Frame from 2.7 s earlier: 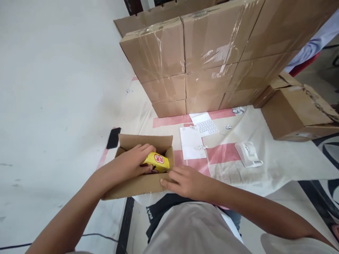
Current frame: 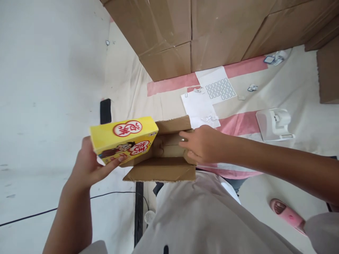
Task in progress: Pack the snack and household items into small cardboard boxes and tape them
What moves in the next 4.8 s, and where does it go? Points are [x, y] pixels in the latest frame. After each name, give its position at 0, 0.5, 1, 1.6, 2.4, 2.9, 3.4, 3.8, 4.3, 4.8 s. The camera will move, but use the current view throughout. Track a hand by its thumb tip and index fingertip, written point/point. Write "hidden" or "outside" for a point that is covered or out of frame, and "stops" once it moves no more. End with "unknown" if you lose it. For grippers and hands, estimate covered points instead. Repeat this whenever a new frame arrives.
yellow snack box: [125, 141] [163, 150] [161, 136] stops
small cardboard box with scuffed patch: [162, 150] [159, 150] [160, 152] [165, 142] [163, 140] stops
strip of clear tape: hidden hidden hidden hidden hidden hidden hidden hidden [278, 147] [293, 155]
left hand: [119, 155]/[113, 141] [156, 155]/[166, 141] unknown
right hand: [187, 150]/[191, 149] [189, 155]/[187, 144] [191, 167]/[182, 146] [191, 147]/[186, 136] [230, 91]/[238, 80] [292, 131]/[286, 138] [295, 128]/[290, 137] [303, 131]/[318, 144] [282, 154]/[298, 164] [310, 168]/[314, 181]

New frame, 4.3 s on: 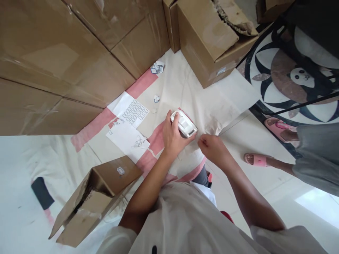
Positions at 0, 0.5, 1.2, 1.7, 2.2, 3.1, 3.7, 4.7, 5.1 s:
small cardboard box with scuffed patch: [95, 200] [95, 200] [95, 200] [88, 201] [90, 201] [101, 195] [100, 194] [26, 253] [26, 253]
sheet of label stickers: [128, 110] [128, 110] [128, 110] [128, 110] [128, 110] [128, 110] [127, 111] [62, 175] [79, 173]
strip of clear tape: [197, 136] [180, 161] [125, 194] [88, 216] [88, 203] [99, 203] [99, 203] hidden hidden
left hand: [194, 132]/[176, 112] [165, 169]/[175, 148] outside [81, 220]/[81, 221] [93, 199]/[65, 193] [80, 195]/[84, 189] [80, 195]/[84, 189] [81, 197]/[79, 195] [96, 190]/[93, 191]
right hand: [200, 143]/[208, 148] [181, 175]/[189, 184] [94, 200]/[102, 197] [93, 209]/[84, 193] [94, 208]/[84, 193] [133, 111]/[136, 96] [125, 104]/[125, 99] [62, 200]/[65, 183] [86, 186]/[78, 173]

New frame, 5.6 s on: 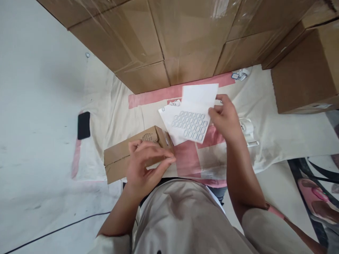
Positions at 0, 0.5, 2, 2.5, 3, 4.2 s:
small cardboard box with scuffed patch: [133, 153] [133, 153] [136, 153] [241, 157] outside [327, 68]
sheet of label stickers: [195, 113] [204, 99] stops
left hand: [170, 155]/[166, 156] [166, 158]/[165, 155] [145, 144]/[141, 133] [156, 147]/[154, 149] [172, 144]/[172, 145] [150, 132]/[152, 134]
right hand: [207, 111]/[210, 99] [171, 161]/[171, 164] [154, 166]/[158, 125] unknown

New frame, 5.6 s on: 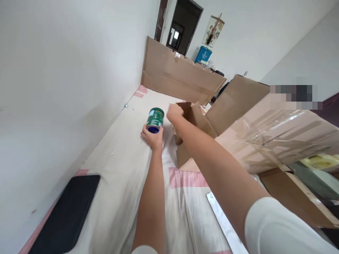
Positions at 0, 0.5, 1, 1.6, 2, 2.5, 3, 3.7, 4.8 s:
small plain cardboard box: [192, 127] outside outside outside outside outside outside outside outside
green canister: [155, 120] [158, 125] outside outside outside outside outside hidden hidden
left hand: [160, 127]/[145, 124] [165, 131]/[159, 126] unknown
right hand: [164, 108]/[165, 107] outside outside outside outside outside outside outside outside

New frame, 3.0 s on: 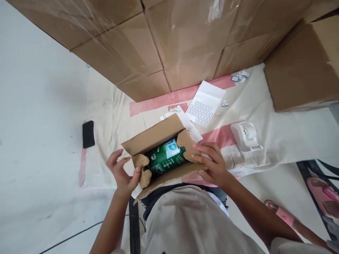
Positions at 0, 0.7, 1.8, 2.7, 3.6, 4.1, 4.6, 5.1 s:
small plain cardboard box: [162, 157] [164, 160] [164, 166] [164, 166] [164, 166] [163, 167] [163, 158] [162, 159]
strip of clear tape: hidden hidden hidden [251, 156] [229, 209] [154, 190] [156, 161] [156, 159]
left hand: [139, 164]/[130, 158] [135, 177]/[144, 161] [250, 152]/[244, 122] [249, 153]/[247, 124] [228, 205]/[225, 199] [154, 185]/[154, 182] [160, 163]/[155, 151] [153, 151]/[153, 142]
right hand: [196, 166]/[191, 158] [188, 163]/[196, 147] [251, 143]/[257, 148] [246, 156]/[254, 164] [222, 205]/[229, 203] [180, 166]/[169, 151] [177, 162]/[167, 147] [176, 164]/[166, 149]

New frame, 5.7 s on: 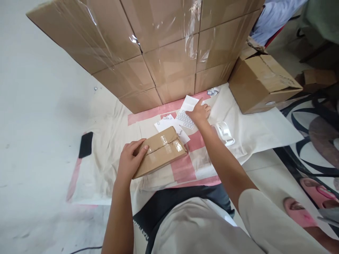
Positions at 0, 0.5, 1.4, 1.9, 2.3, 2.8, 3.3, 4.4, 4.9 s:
small plain cardboard box: [158, 152] [159, 151] [139, 163] [139, 163] [139, 163] [139, 163] [139, 163] [159, 157] [158, 157]
sheet of label stickers: [187, 112] [186, 94] [202, 125] [208, 141] [195, 142] [199, 114] [203, 118] stops
small label sticker: hidden hidden hidden hidden [176, 179] [166, 171] [193, 179] [180, 151] [177, 148]
left hand: [147, 147]/[146, 141] [146, 145]/[144, 139] [180, 150]/[177, 144] [183, 173]/[181, 172] [171, 176]/[175, 179] [160, 172]/[165, 174] [190, 178]/[184, 174] [159, 169]/[154, 146] [159, 167]/[154, 146]
right hand: [186, 112]/[200, 101] [189, 93]/[186, 97] unknown

